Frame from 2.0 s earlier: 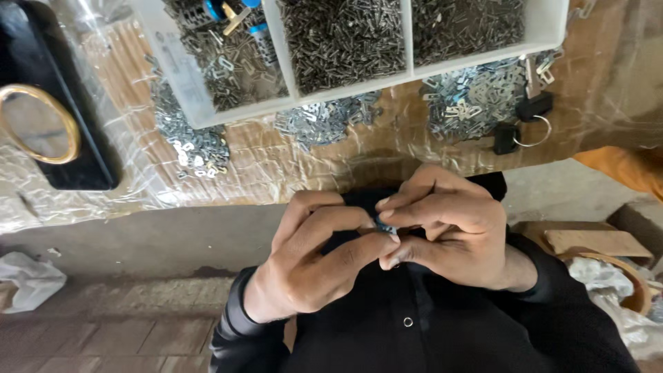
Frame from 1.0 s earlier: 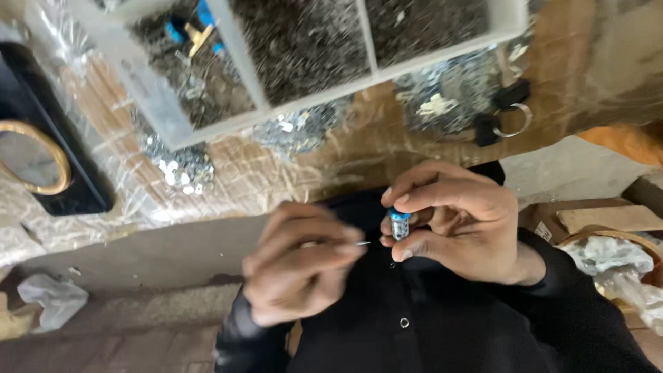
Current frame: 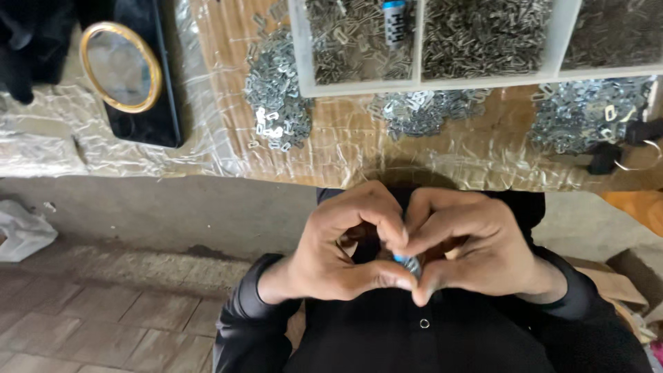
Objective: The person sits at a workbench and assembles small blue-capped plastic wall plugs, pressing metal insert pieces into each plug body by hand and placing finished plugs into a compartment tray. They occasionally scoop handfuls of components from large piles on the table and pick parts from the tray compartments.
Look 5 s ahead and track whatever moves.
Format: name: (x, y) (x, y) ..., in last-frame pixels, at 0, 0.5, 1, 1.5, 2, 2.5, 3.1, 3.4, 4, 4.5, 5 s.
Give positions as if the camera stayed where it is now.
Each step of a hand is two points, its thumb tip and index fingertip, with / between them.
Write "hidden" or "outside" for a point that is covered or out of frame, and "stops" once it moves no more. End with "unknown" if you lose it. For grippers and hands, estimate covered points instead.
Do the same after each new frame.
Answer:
blue-capped slotted plug: (407, 264) (447, 242) (432, 238) (436, 223) (477, 254) outside (437, 237) (437, 300) (481, 35) outside outside
two black-headed keys on a ring: (624, 147) (624, 147) (624, 147) (624, 147) (624, 147) (610, 167) (365, 255) (415, 337) hidden hidden hidden
left hand: (407, 283)/(400, 237) (335, 182)/(301, 145) (345, 189)/(322, 160) (428, 236)/(417, 229) (474, 270)/(462, 247) (595, 204)/(619, 178) (389, 255)/(384, 250) (432, 286)/(461, 277) outside outside (538, 11)/outside
right hand: (417, 290)/(402, 246) (450, 266)/(448, 218) (435, 261)/(434, 219) (443, 242)/(445, 204) (488, 289)/(481, 244) outside (453, 243)/(439, 214) (451, 312)/(446, 252) (515, 33)/outside outside (572, 3)/outside

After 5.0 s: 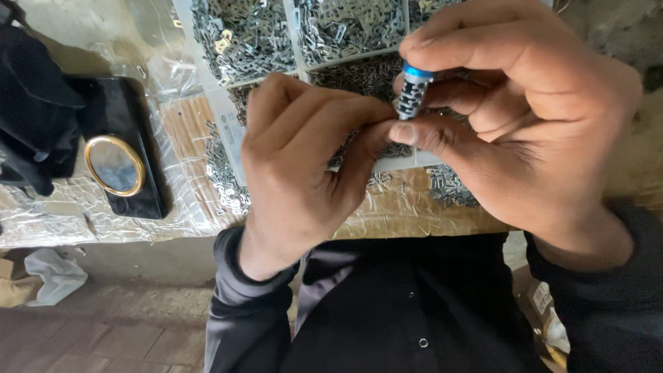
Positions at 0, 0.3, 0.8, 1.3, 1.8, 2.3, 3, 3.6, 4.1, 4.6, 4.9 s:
blue-capped slotted plug: (412, 91) (404, 109) (396, 115) (406, 121) (396, 122) (403, 112) (389, 121) (407, 107) (413, 95) (401, 122) (407, 127)
left hand: (394, 121)/(380, 107) (386, 129)/(373, 109) (390, 131)/(371, 115) (375, 136)/(361, 126) (370, 137)/(344, 133) (366, 137)/(329, 126) (371, 133)/(336, 120) (375, 129)/(339, 103) (371, 112)/(361, 100) (358, 125)/(323, 100) (371, 133)/(327, 111)
right hand: (415, 116)/(428, 48) (409, 123)/(422, 73) (410, 130)/(409, 97) (410, 136)/(433, 99) (405, 134)/(407, 102) (408, 119)/(420, 80) (411, 126)/(399, 107) (422, 123)/(437, 81) (408, 110)/(421, 63) (409, 138)/(428, 99) (399, 146)/(424, 102)

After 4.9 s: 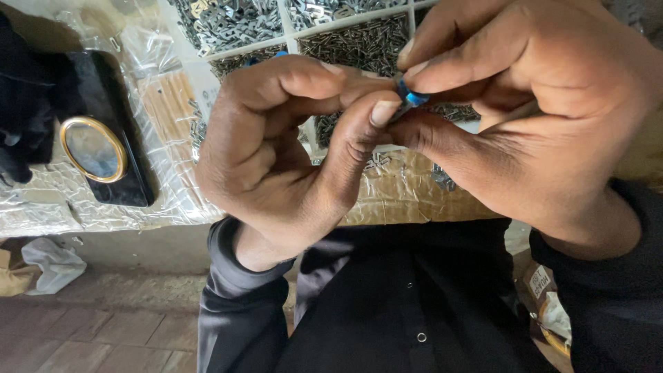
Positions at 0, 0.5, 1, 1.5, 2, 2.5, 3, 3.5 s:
blue-capped slotted plug: (409, 98) (405, 94) (408, 64) (380, 86) (409, 75) (405, 85) (420, 46) (414, 71)
left hand: (369, 103)/(318, 78) (392, 106)/(345, 88) (375, 84)/(347, 61) (394, 94)/(345, 56) (370, 91)/(343, 76) (369, 105)/(342, 99) (375, 77)/(364, 72) (370, 94)/(344, 82)
right hand: (400, 121)/(429, 69) (405, 110)/(431, 79) (422, 85)/(442, 27) (399, 89)/(391, 58) (421, 94)/(439, 35) (412, 90)/(421, 53) (422, 86)/(448, 22) (414, 88)/(434, 35)

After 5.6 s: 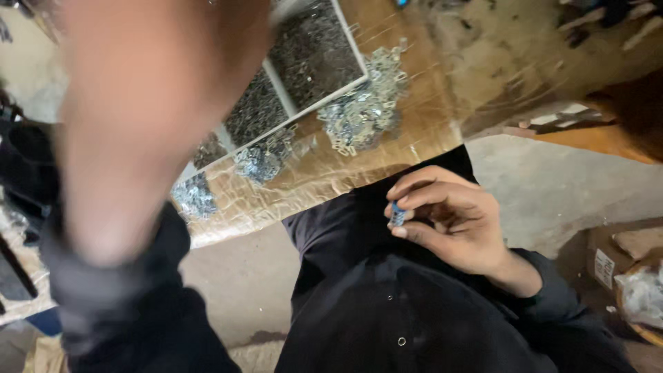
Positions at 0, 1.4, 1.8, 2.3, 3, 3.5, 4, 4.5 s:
blue-capped slotted plug: (398, 213) (362, 236) (336, 238) (367, 228) (368, 265) (412, 227) (403, 228) (382, 224)
left hand: (253, 83)/(246, 51) (270, 230)/(256, 213) (276, 227)/(235, 206) (324, 228)/(308, 218) (358, 257)/(352, 235) (332, 194)/(318, 167) (347, 195)/(340, 181) (340, 218)/(331, 215)
right hand: (403, 226)/(402, 206) (372, 255)/(356, 218) (342, 257)/(329, 231) (373, 247)/(362, 208) (379, 261)/(363, 242) (413, 243)/(410, 207) (408, 246)/(402, 211) (388, 244)/(381, 210)

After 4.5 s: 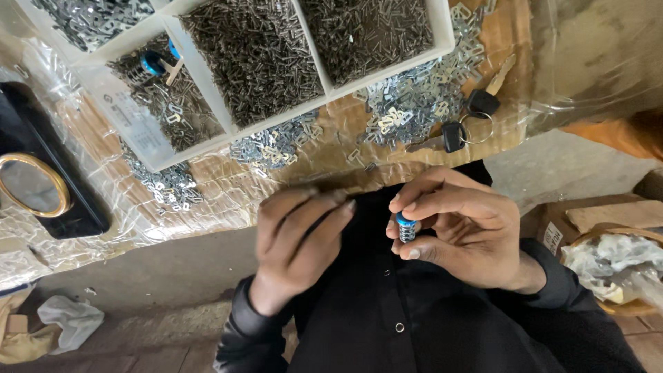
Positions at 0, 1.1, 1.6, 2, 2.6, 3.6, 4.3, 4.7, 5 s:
blue-capped slotted plug: (406, 227) (400, 235) (380, 226) (355, 262) (359, 232) (347, 244) (354, 230) (315, 255) (341, 241)
left hand: (348, 210)/(342, 210) (326, 201)/(326, 202) (370, 233)/(366, 230) (348, 265)/(332, 242) (297, 215)/(284, 219) (300, 212)/(275, 191) (345, 239)/(335, 243) (279, 255)/(260, 239) (221, 227)/(203, 225)
right hand: (410, 249)/(408, 211) (407, 252)/(402, 217) (389, 240)/(382, 206) (369, 277)/(347, 241) (366, 251)/(355, 208) (356, 263)/(342, 228) (363, 248)/(355, 214) (333, 274)/(312, 243) (351, 257)/(333, 219)

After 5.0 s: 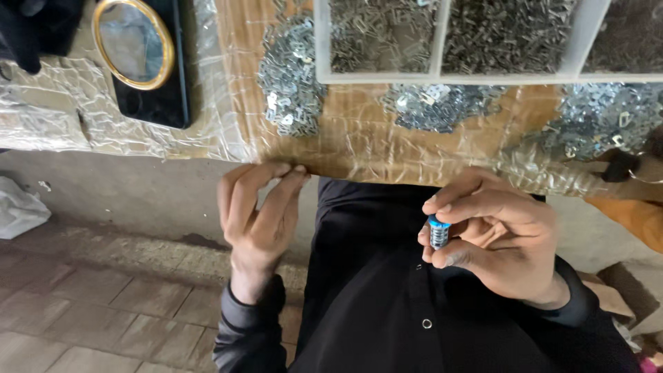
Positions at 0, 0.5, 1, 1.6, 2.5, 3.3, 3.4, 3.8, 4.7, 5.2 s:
blue-capped slotted plug: (438, 231) (478, 231) (448, 258) outside (447, 280) outside outside outside (586, 3) outside
two black-headed keys on a ring: (634, 162) (634, 162) (634, 162) (647, 154) (428, 297) hidden hidden hidden hidden hidden
left hand: (300, 172)/(293, 162) (471, 247)/(471, 243) (451, 268)/(460, 246) (563, 173)/(630, 149) (437, 292)/(447, 285) (512, 44)/outside (507, 31)/outside outside (551, 5)/outside outside
right hand: (442, 249)/(440, 206) (476, 256)/(489, 218) (452, 272)/(456, 240) (659, 223)/outside (453, 275)/(468, 255) outside outside outside (582, 28)/outside outside

